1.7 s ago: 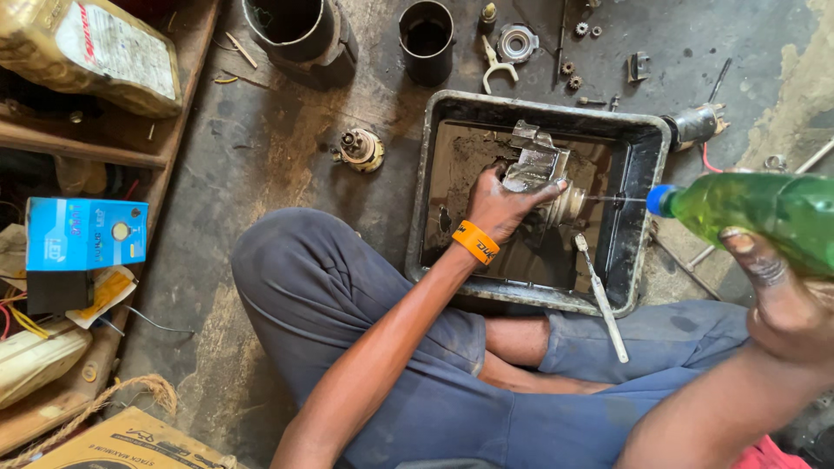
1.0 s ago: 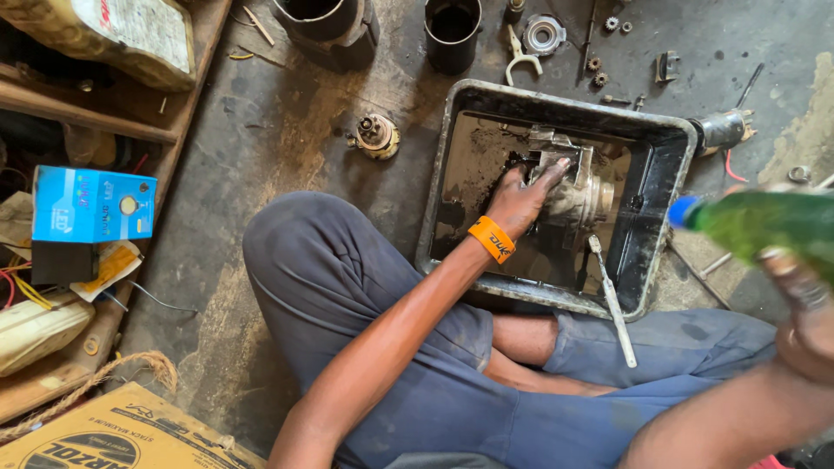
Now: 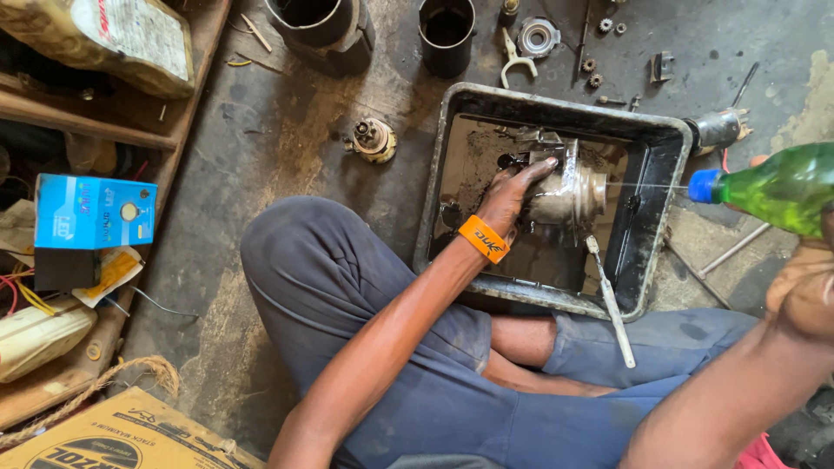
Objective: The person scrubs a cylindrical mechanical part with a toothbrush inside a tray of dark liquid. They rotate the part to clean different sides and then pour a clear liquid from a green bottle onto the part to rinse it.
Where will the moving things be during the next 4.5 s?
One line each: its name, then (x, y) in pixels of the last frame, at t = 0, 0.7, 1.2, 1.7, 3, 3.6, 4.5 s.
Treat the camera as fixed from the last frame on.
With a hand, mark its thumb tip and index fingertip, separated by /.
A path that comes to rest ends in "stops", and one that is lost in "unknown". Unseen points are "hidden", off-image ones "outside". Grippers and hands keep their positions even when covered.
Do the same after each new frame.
metal starter motor housing: (560, 185) (546, 195) (556, 179) (539, 168) (545, 186) (551, 188) (558, 191)
green plastic bottle with blue cap: (784, 188) (781, 138) (765, 139) (778, 170) (786, 201) (763, 200) (764, 250)
left hand: (548, 163)/(557, 166) (513, 156)/(530, 153) (514, 154)/(540, 145) (525, 139)/(542, 132) (530, 152)/(540, 154) (538, 156)/(546, 159) (549, 162)/(563, 159)
right hand: outside/(815, 203) (821, 155)/(786, 148) (801, 153)/(767, 140) (825, 181)/(792, 159) (771, 202)/(785, 189) (724, 203)/(759, 184) (696, 240)/(752, 214)

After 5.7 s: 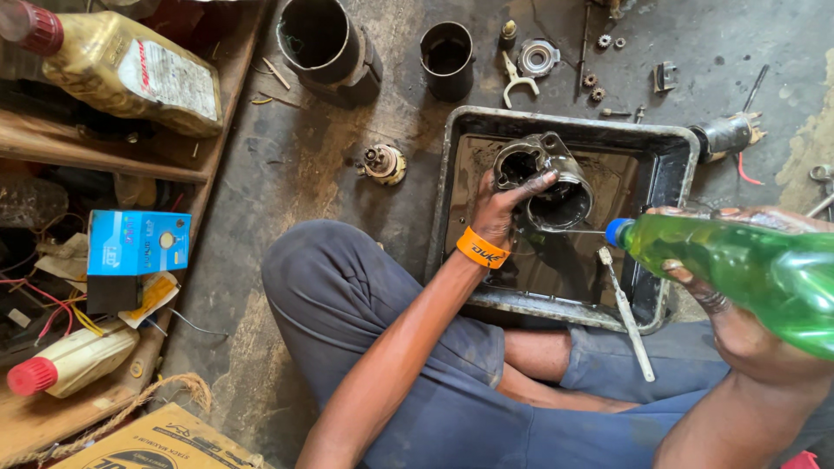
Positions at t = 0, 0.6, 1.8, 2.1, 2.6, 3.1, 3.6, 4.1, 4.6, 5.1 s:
metal starter motor housing: (547, 185) (547, 183) (535, 172) (537, 172) (540, 173) (546, 170) (545, 170) (540, 183) (547, 180) (551, 180)
green plastic bottle with blue cap: (743, 267) (738, 261) (740, 245) (737, 242) (732, 230) (727, 228) (742, 223) (749, 216) (744, 207) (748, 208)
left hand: (548, 181)/(546, 162) (548, 180)/(546, 160) (554, 176)/(529, 147) (555, 175)/(533, 146) (558, 177)/(529, 148) (561, 185)/(548, 156) (558, 171)/(548, 155) (539, 169)/(548, 155) (534, 167)/(554, 156) (542, 164)/(556, 163)
right hand: (678, 259)/(714, 235) (672, 251)/(705, 233) (680, 233)/(728, 215) (686, 226)/(720, 209) (675, 223)/(720, 199) (673, 223)/(688, 209) (682, 220)/(710, 190) (692, 212)/(769, 180) (689, 212)/(779, 175) (696, 211)/(757, 179)

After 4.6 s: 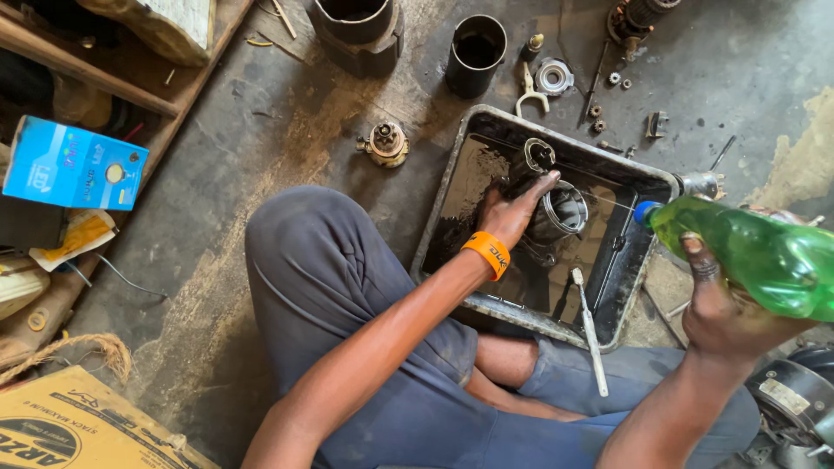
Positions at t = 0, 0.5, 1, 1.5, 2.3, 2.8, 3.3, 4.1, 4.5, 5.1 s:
metal starter motor housing: (549, 198) (554, 198) (566, 191) (573, 204) (579, 213) (580, 214) (585, 215) (584, 220) (597, 223) (679, 305)
green plastic bottle with blue cap: (749, 250) (749, 252) (758, 223) outside (787, 325) (813, 329) (799, 314) (764, 293) (754, 290) (734, 273)
left hand: (543, 183)/(557, 178) (553, 182)/(558, 184) (560, 177)/(574, 177) (564, 171)/(584, 172) (582, 190)/(533, 188) (583, 193)/(557, 195) (591, 197)/(551, 189) (589, 202)/(569, 195) (599, 243)/(602, 174) (630, 327)/(769, 364)
right hand: (703, 246)/(782, 228) (704, 247)/(760, 228) (786, 228)/(761, 206) outside (729, 300)/(772, 280) (746, 297)/(794, 282) (754, 298)/(778, 278) (737, 295)/(754, 275) (756, 293)/(750, 267) (753, 280)/(731, 251)

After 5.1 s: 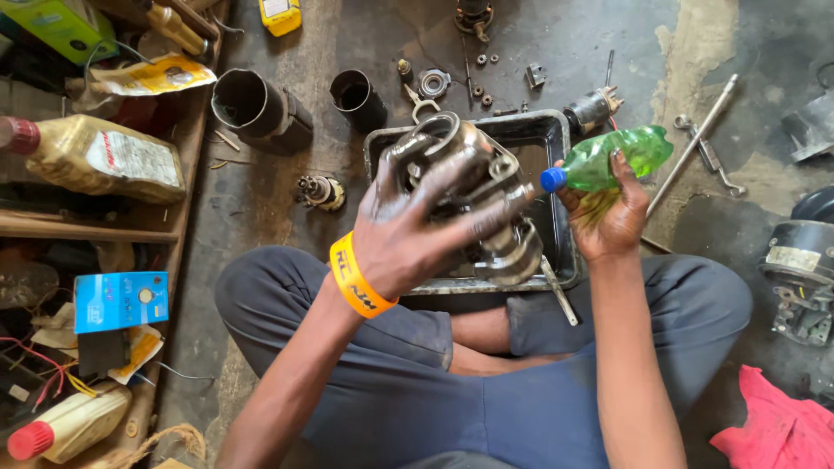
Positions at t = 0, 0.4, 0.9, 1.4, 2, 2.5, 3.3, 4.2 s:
metal starter motor housing: (467, 189) (448, 165) (459, 177) (471, 177) (472, 180) (471, 178) (441, 179) (473, 190)
green plastic bottle with blue cap: (610, 159) (627, 152) (604, 154) (553, 163) (543, 165) (553, 158) (626, 164) (587, 213)
left hand: (464, 223)/(524, 196) (447, 159)/(430, 128) (448, 161)/(454, 161) (464, 165)/(451, 160) (467, 169)/(464, 165) (470, 170)/(465, 165) (454, 195)/(432, 149) (447, 177)/(464, 175)
right hand: (623, 157)/(600, 144) (651, 147)/(627, 134) (555, 162)/(584, 146) (515, 171)/(527, 166) (510, 171)/(519, 161) (520, 166)/(542, 147) (637, 163)/(620, 147) (545, 222)/(577, 181)

